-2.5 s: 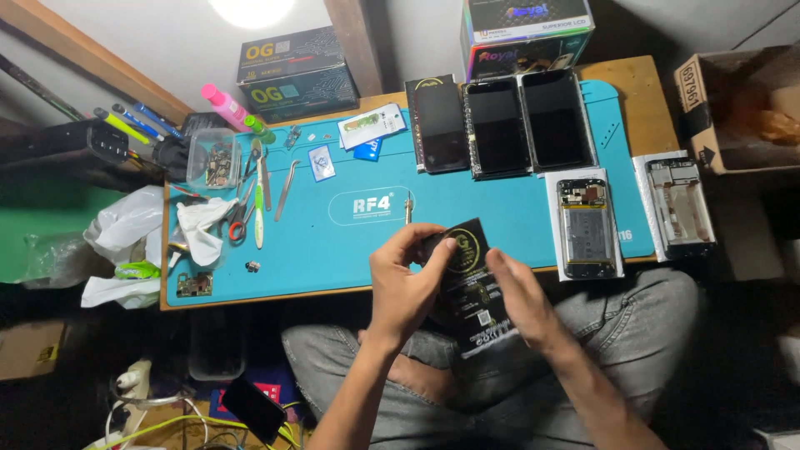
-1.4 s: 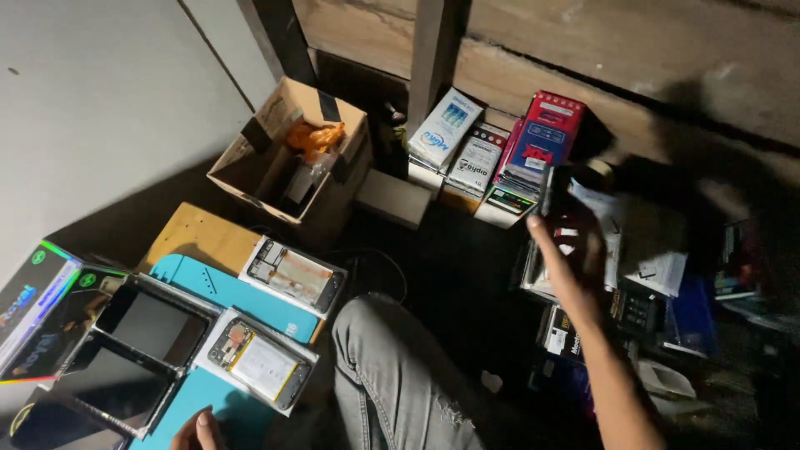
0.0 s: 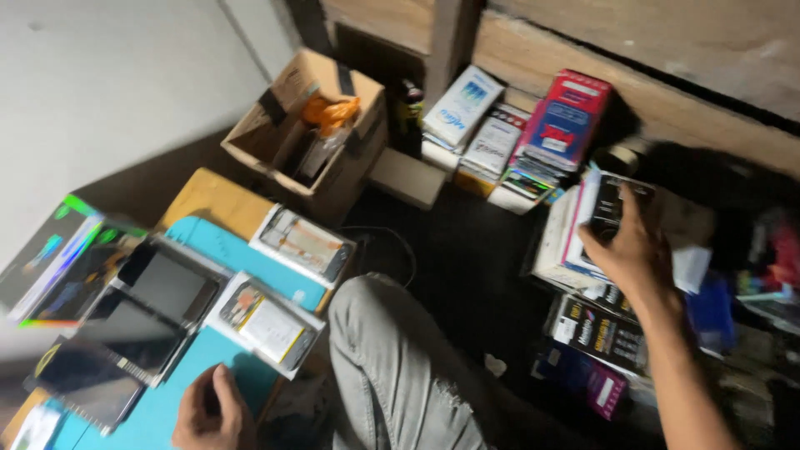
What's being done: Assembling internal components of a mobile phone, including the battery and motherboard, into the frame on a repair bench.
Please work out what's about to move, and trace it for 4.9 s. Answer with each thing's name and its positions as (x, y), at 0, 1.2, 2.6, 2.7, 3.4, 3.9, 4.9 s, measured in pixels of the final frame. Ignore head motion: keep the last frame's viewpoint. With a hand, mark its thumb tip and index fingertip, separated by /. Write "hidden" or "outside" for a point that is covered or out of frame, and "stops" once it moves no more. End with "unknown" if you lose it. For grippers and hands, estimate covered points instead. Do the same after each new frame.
left hand: (221, 373)/(220, 372) outside outside outside outside outside outside
right hand: (583, 234)/(627, 186) (156, 449)/outside (172, 424)/(170, 427) (172, 424)/(172, 426) (174, 427)/(169, 428) (206, 437)/outside outside

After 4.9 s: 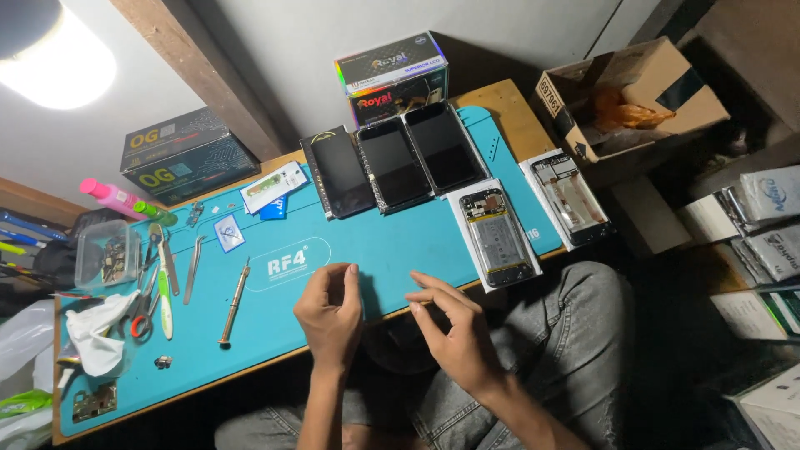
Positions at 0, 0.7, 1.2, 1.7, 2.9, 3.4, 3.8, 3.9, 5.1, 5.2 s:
right hand: (413, 312)/(408, 294) (671, 249)/(667, 235) outside outside outside outside outside outside outside outside

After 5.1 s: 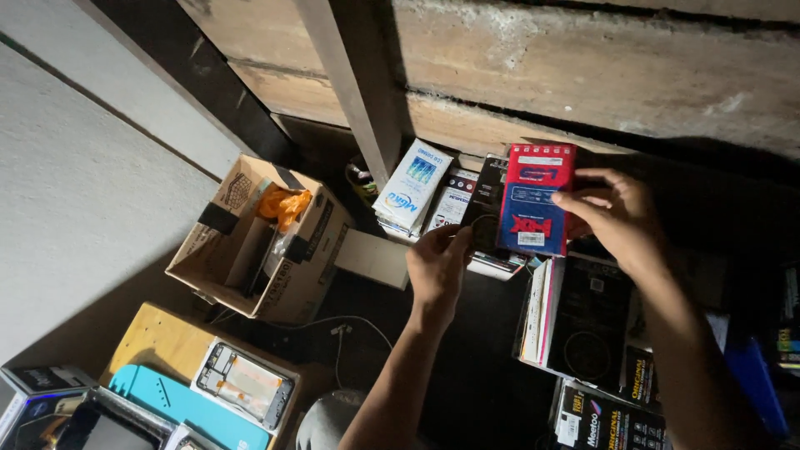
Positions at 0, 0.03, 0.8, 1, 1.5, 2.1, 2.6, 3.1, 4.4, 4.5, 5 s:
red and blue LCD package: (536, 199) (538, 201) (474, 309) hidden hidden hidden hidden hidden hidden hidden hidden
black OG screen sleeve: (489, 206) (485, 213) outside outside outside outside outside outside outside outside outside
left hand: (462, 230)/(468, 231) (461, 234)/(469, 232) outside outside outside outside outside outside outside outside outside
right hand: (561, 203)/(569, 175) (562, 204)/(571, 176) (327, 419)/(324, 355) outside outside outside outside outside outside outside outside

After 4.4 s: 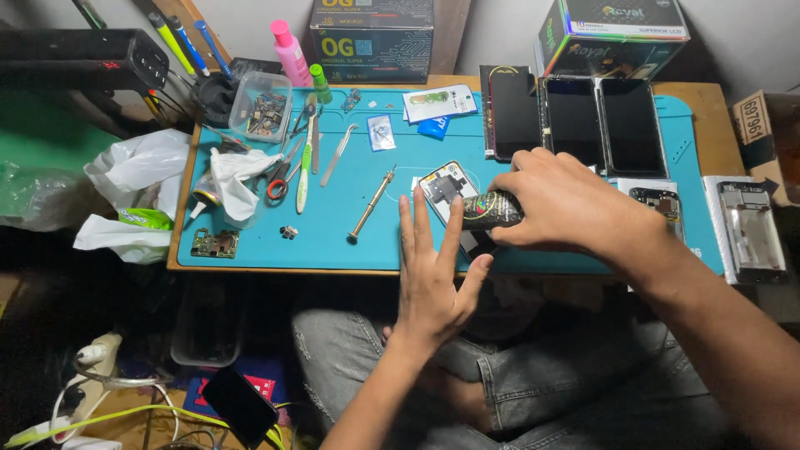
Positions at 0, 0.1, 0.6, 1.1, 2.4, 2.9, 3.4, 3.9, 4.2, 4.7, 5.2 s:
black OG screen sleeve: (495, 210) (495, 212) (530, 203) (622, 239) (639, 243) stops
vivo phone with exposed battery: (656, 212) (656, 212) (656, 212) (656, 212) (658, 239) (660, 223) (537, 224) (547, 238) (555, 234) (563, 226) (559, 222)
left hand: (492, 258)/(448, 198) (493, 261)/(442, 201) (492, 260)/(446, 202) (557, 260)/(537, 214) (430, 210)/(428, 202) (430, 214)/(431, 206) (522, 245)/(514, 227) (534, 258)/(528, 239) (537, 248)/(534, 231) (599, 254)/(539, 189) (607, 253)/(557, 172)
right hand: (486, 234)/(505, 191) (485, 236)/(506, 191) (514, 239)/(514, 173) (530, 263)/(604, 212) (634, 245)/(684, 233) (638, 232)/(675, 198) (546, 231)/(552, 200) (581, 216)/(566, 212) (587, 212)/(576, 211) (617, 219)/(601, 186) (591, 231)/(585, 204)

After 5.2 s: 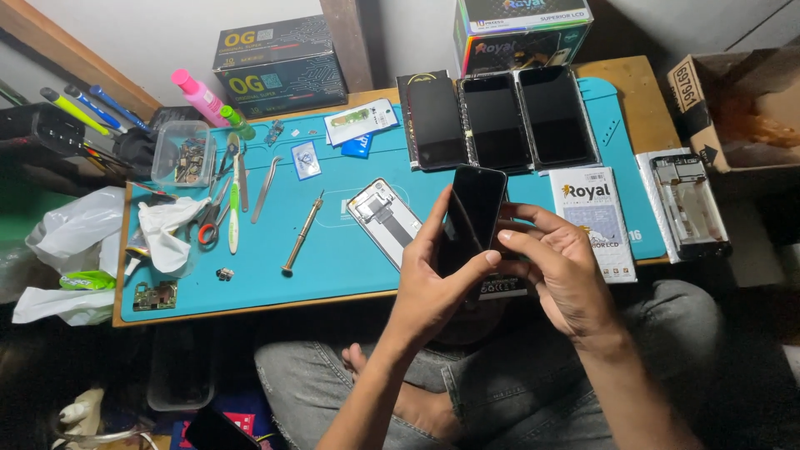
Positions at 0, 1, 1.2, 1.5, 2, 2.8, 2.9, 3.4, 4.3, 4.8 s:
vivo phone with exposed battery: (470, 230) (471, 226) (471, 226) (474, 226) (445, 220) (428, 217) stops
left hand: (505, 260)/(456, 182) (505, 260)/(457, 181) (505, 260)/(458, 182) (505, 261)/(458, 181) (477, 248)/(422, 175) (458, 235)/(401, 170) stops
right hand: (500, 235)/(496, 206) (496, 236)/(500, 208) (496, 236)/(500, 207) (497, 238)/(499, 207) (469, 228)/(469, 201) (453, 221)/(451, 195) (454, 221)/(452, 195) stops

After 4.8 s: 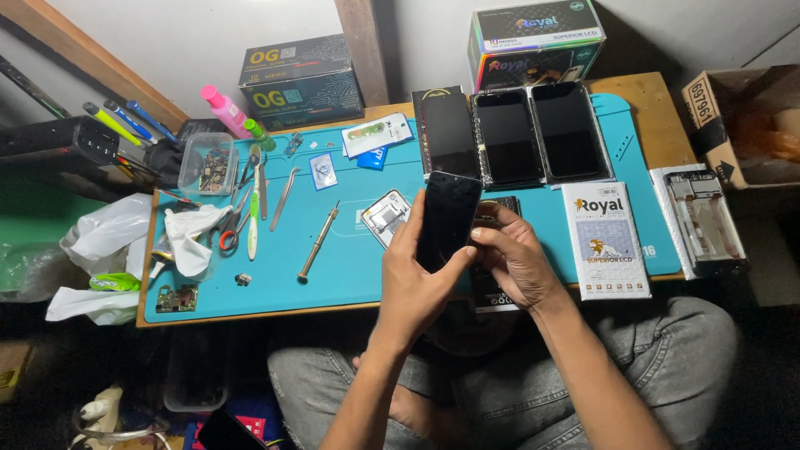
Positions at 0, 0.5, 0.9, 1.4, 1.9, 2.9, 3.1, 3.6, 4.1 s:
vivo phone with exposed battery: (446, 229) (444, 230) (444, 227) (442, 223) (471, 202) (466, 199) (466, 198) (455, 211) (461, 213)
small black speaker module: hidden hidden hidden hidden (427, 271) (411, 266) (401, 240) (429, 228) (448, 236)
left hand: (478, 250)/(423, 184) (478, 250)/(424, 185) (475, 248)/(419, 187) (426, 239)/(423, 208) (395, 254)/(389, 235) (411, 273)/(405, 266) (400, 255)/(394, 250) (419, 233)/(413, 226) (426, 228)/(428, 221)
right hand: (475, 234)/(473, 210) (474, 234)/(473, 210) (479, 228)/(471, 206) (478, 224)/(463, 207) (494, 211)/(480, 194) (502, 193)/(476, 186) (502, 193)/(476, 186) (472, 220)/(465, 186) (463, 241)/(468, 246)

